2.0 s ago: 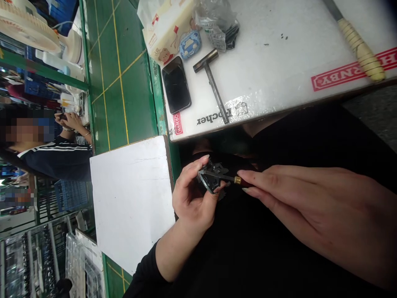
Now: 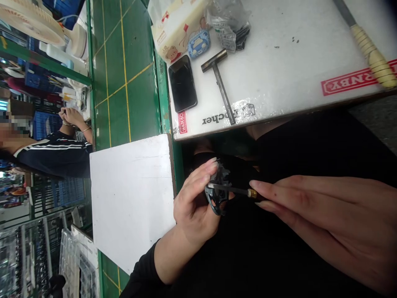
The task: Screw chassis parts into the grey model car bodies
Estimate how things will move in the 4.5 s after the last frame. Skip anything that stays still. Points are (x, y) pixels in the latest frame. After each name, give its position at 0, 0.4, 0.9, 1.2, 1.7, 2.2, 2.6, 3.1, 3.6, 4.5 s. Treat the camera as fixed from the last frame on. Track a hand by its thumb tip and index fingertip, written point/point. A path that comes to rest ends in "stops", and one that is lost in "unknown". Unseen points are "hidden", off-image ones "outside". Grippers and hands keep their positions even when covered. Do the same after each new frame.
grey model car body: (217, 189) (215, 190) (215, 190) (215, 190) (215, 190) (216, 189) (216, 188) (220, 181) (220, 180) (223, 180)
red-handled file: (257, 195) (255, 195) (256, 191) (255, 192) (254, 194) (255, 193) (255, 190) (256, 184) (257, 181) (260, 186)
left hand: (237, 205)/(210, 179) (232, 203)/(208, 180) (233, 202)/(206, 179) (233, 202)/(205, 181) (232, 201)/(204, 181) (234, 200)/(207, 182) (234, 200)/(208, 179) (237, 193)/(214, 170) (236, 190)/(216, 168) (239, 192)/(217, 167)
right hand: (281, 200)/(248, 182) (280, 205)/(252, 183) (283, 204)/(252, 183) (282, 203)/(251, 185) (272, 212)/(250, 183) (274, 205)/(250, 181) (277, 213)/(258, 189) (267, 189)/(245, 184) (269, 188)/(246, 182) (260, 185)/(238, 182)

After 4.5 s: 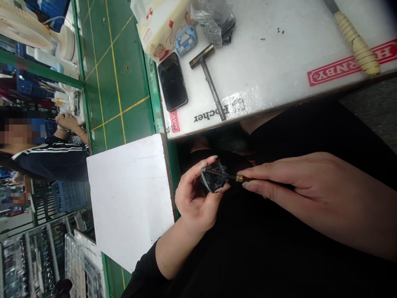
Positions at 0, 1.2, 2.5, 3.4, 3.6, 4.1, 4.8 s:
grey model car body: (214, 176) (217, 174) (234, 186) (228, 183) (224, 185) (227, 188) (225, 184)
red-handled file: (244, 180) (296, 43) (280, 61) stops
left hand: (230, 187)/(207, 164) (214, 164)/(219, 157) (230, 183)/(236, 168) (223, 180)/(229, 167) (217, 178)/(224, 168) (218, 182)/(227, 171) (222, 187)/(222, 169)
right hand: (249, 179)/(228, 178) (287, 85)/(288, 64) (233, 163)/(249, 174) (232, 181)/(237, 185) (239, 184)/(232, 174) (230, 186)/(237, 174) (231, 184)/(238, 177)

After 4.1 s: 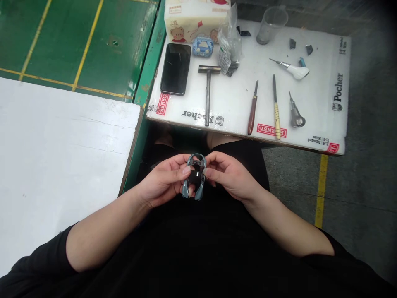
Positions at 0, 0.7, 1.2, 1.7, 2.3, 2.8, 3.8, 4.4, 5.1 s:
left hand: (193, 168)/(199, 163) (196, 172)/(198, 160) (195, 172)/(198, 157) (195, 173)/(197, 158) (195, 170)/(195, 158) (195, 170)/(195, 158) (193, 171)/(197, 162) (204, 177)/(195, 168) (198, 164)/(195, 165)
right hand: (201, 174)/(203, 169) (203, 172)/(204, 171) (206, 169)/(204, 169) (206, 170)/(205, 171) (203, 176)/(206, 171) (204, 175)/(208, 171) (205, 164)/(203, 175) (204, 164)/(210, 172) (209, 156)/(212, 165)

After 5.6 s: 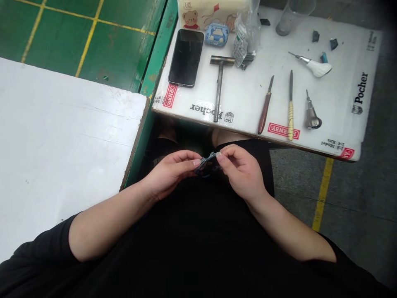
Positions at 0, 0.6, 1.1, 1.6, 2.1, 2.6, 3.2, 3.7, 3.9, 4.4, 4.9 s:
grey model car body: (208, 164) (207, 177) (202, 177) (205, 174) (205, 171) (206, 171) (206, 180) (205, 182) (207, 184) (205, 184) (203, 185)
left hand: (204, 162)/(202, 161) (211, 176)/(208, 166) (213, 179)/(206, 170) (211, 177)/(206, 165) (208, 179)/(199, 164) (209, 178)/(197, 164) (208, 180)/(202, 166) (206, 179)/(204, 168) (208, 181)/(207, 170) (211, 182)/(207, 173) (208, 179)/(206, 172)
right hand: (216, 155)/(220, 163) (212, 159)/(215, 168) (207, 162)/(207, 167) (214, 172)/(212, 165) (210, 184)/(216, 174) (216, 182)/(213, 174) (213, 179)/(213, 171) (210, 182)/(209, 173) (213, 180)/(215, 180) (212, 180)/(217, 183) (211, 180)/(219, 184)

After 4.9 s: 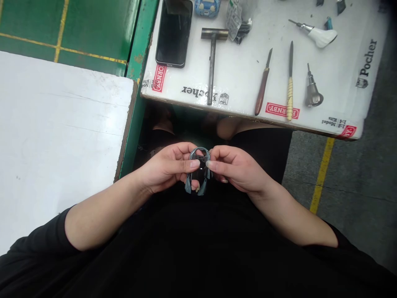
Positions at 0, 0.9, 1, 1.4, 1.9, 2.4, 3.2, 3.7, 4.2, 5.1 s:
grey model car body: (197, 171) (196, 168) (197, 169) (198, 169) (205, 167) (202, 158) (187, 145) (184, 142) (187, 142) (189, 143)
red-handled file: (264, 82) (264, 82) (264, 82) (264, 82) (264, 82) (264, 82) (268, 84) (244, 124) (218, 147) (217, 146)
left hand: (201, 163)/(201, 157) (198, 160)/(199, 154) (199, 160)/(200, 155) (200, 162)/(200, 155) (209, 171)/(209, 155) (206, 171)/(209, 140) (181, 131)/(201, 127) (178, 128)/(198, 126) (182, 132)/(199, 126) (185, 136)/(202, 128)
right hand: (205, 164)/(214, 169) (201, 167)/(206, 166) (205, 163)/(206, 164) (202, 165)/(205, 164) (212, 151)/(216, 164) (210, 153)/(212, 166) (251, 102)/(253, 100) (249, 150)/(244, 126) (228, 158)/(213, 151) (225, 159)/(213, 148)

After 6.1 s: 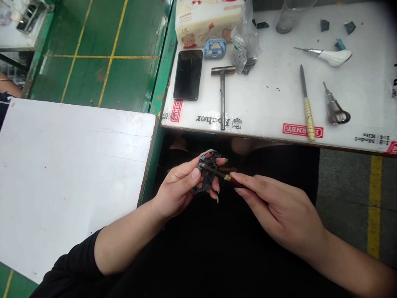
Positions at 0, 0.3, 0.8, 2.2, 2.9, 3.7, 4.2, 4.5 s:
grey model car body: (205, 172) (205, 172) (205, 171) (208, 177) (216, 183) stops
red-handled file: (231, 180) (230, 180) (230, 181) (290, 111) (291, 115) stops
left hand: (202, 169)/(216, 154) (202, 169)/(215, 153) (204, 170)/(216, 154) (212, 169)/(210, 160) (220, 183)/(220, 166) (215, 176)/(215, 164) (217, 179)/(217, 165) (219, 183)/(218, 167)
right hand: (241, 189)/(227, 176) (240, 190)/(226, 176) (239, 187)/(227, 176) (272, 137)/(268, 125) (220, 174)/(230, 184) (217, 182)/(218, 175) (221, 176)/(224, 183) (222, 176)/(229, 186)

